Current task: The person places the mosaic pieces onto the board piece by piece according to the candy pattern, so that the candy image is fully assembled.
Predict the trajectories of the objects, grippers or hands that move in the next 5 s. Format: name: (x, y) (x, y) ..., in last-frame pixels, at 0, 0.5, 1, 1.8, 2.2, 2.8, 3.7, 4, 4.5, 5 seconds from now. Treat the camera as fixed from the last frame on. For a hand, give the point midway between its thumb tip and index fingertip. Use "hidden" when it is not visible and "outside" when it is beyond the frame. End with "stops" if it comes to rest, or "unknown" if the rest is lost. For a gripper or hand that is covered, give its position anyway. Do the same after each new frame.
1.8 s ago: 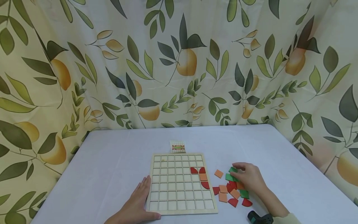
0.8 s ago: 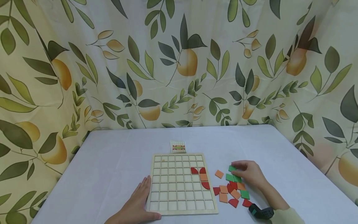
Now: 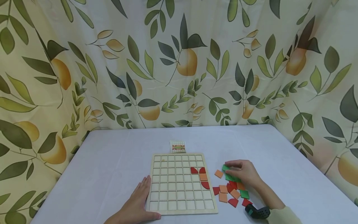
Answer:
green square tile: (225, 168) (217, 167) (208, 168) (198, 174) (196, 176) stops
right hand: (230, 166) (222, 165) (213, 167) (202, 173) (201, 176) (200, 176) (201, 177) (200, 177) (202, 176) (213, 173)

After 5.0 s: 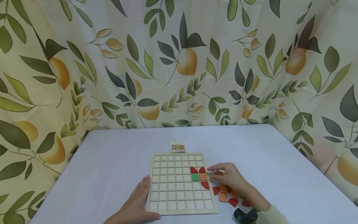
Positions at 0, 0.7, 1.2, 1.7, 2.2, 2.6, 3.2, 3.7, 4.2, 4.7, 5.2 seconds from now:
red quarter-circle tile: (216, 190) (216, 190) (215, 189) (215, 184) (215, 184) (215, 183) (210, 183) (204, 184) (201, 184) (197, 185) (196, 185)
right hand: (213, 173) (220, 185) (219, 189) (219, 184) (218, 183) (219, 184) (213, 184) (207, 184) (203, 185) (200, 184) (200, 184)

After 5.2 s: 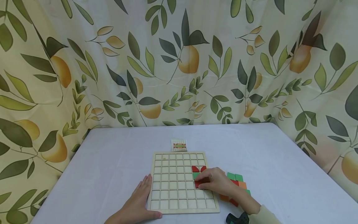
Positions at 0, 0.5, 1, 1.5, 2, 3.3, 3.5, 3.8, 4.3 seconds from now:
orange square tile: (220, 172) (220, 172) (220, 172) (220, 172) (220, 172) (221, 172) (220, 172) (218, 170) (209, 168)
right hand: (201, 183) (201, 184) (204, 181) (216, 175) (222, 172) (226, 172) (226, 171) (223, 170) (213, 168)

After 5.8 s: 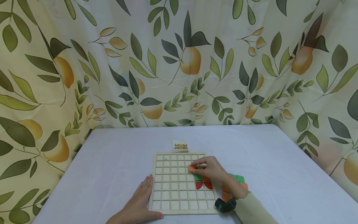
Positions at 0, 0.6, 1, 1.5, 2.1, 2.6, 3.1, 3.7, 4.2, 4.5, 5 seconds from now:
right hand: (197, 168) (195, 170) (195, 170) (195, 170) (195, 170) (195, 169) (204, 170) (216, 171) (226, 172) (232, 174) (233, 174)

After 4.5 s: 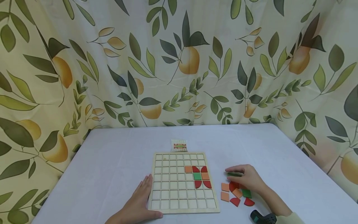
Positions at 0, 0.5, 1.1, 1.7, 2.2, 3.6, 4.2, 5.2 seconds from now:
green square tile: (230, 175) (230, 176) (223, 173) (218, 172) (210, 170) (194, 176) (191, 176) (190, 175)
right hand: (231, 173) (232, 173) (226, 171) (222, 170) (214, 169) (198, 175) (196, 175) (194, 174)

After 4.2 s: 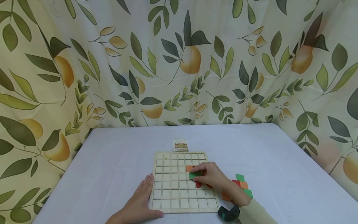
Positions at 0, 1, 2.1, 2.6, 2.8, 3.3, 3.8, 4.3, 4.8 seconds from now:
right hand: (197, 175) (195, 174) (195, 176) (195, 176) (195, 176) (198, 175) (209, 176) (218, 177) (226, 181)

